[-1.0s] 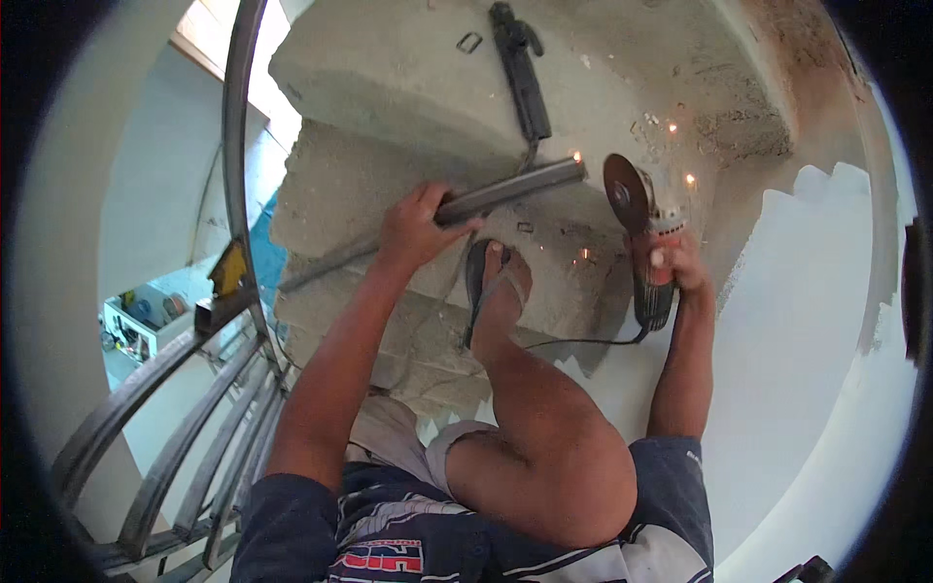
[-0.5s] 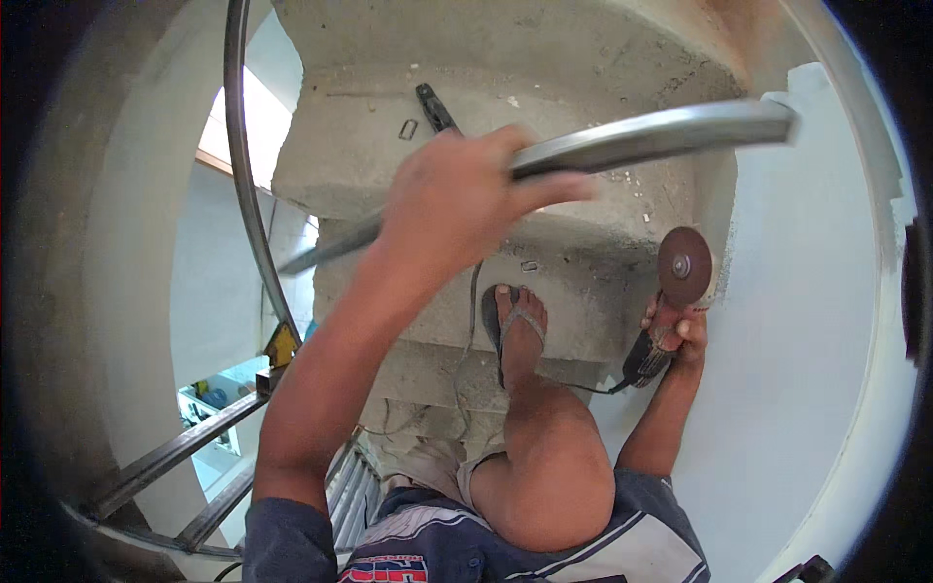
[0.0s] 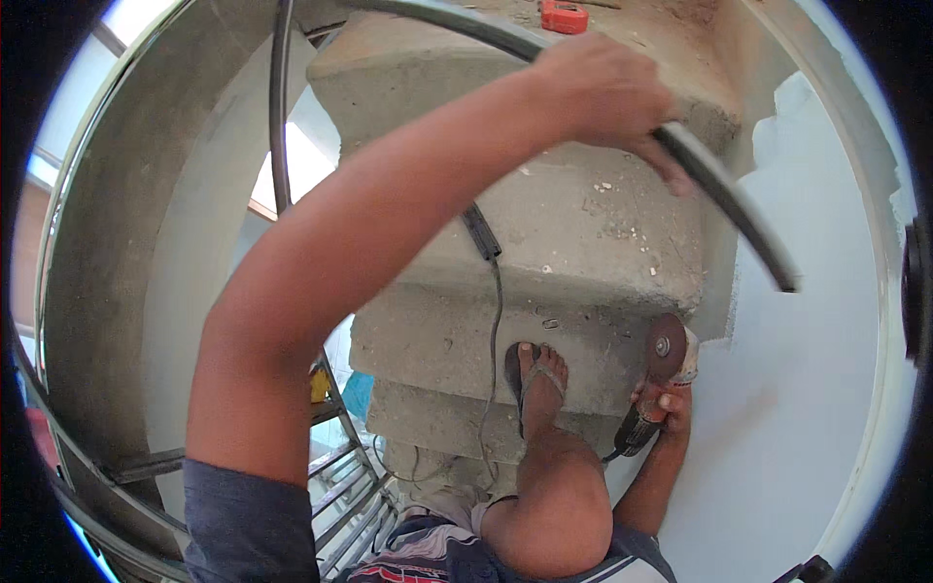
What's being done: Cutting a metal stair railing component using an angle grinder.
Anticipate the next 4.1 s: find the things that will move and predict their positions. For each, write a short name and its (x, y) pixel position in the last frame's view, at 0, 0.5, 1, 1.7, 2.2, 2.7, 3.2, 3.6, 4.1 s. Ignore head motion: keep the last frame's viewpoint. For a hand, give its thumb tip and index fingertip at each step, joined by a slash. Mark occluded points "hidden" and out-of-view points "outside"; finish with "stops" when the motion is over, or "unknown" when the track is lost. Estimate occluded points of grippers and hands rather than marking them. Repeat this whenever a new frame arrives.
curved metal tube: (518, 44) (514, 122) (514, 171) stops
red angle grinder: (659, 382) (648, 345) (636, 344) (621, 340) (624, 341) (618, 338) stops
left hand: (681, 185)/(632, 111) (525, 148)/(491, 111) (516, 198)/(484, 150) (512, 201)/(485, 150) (516, 195)/(495, 151) (512, 198)/(490, 148) stops
right hand: (667, 397)/(660, 355) (648, 364)/(637, 323) (634, 359)/(626, 321) (615, 351)/(612, 320) (623, 351)/(614, 317) (614, 351)/(607, 326) (616, 350)/(611, 317) stops

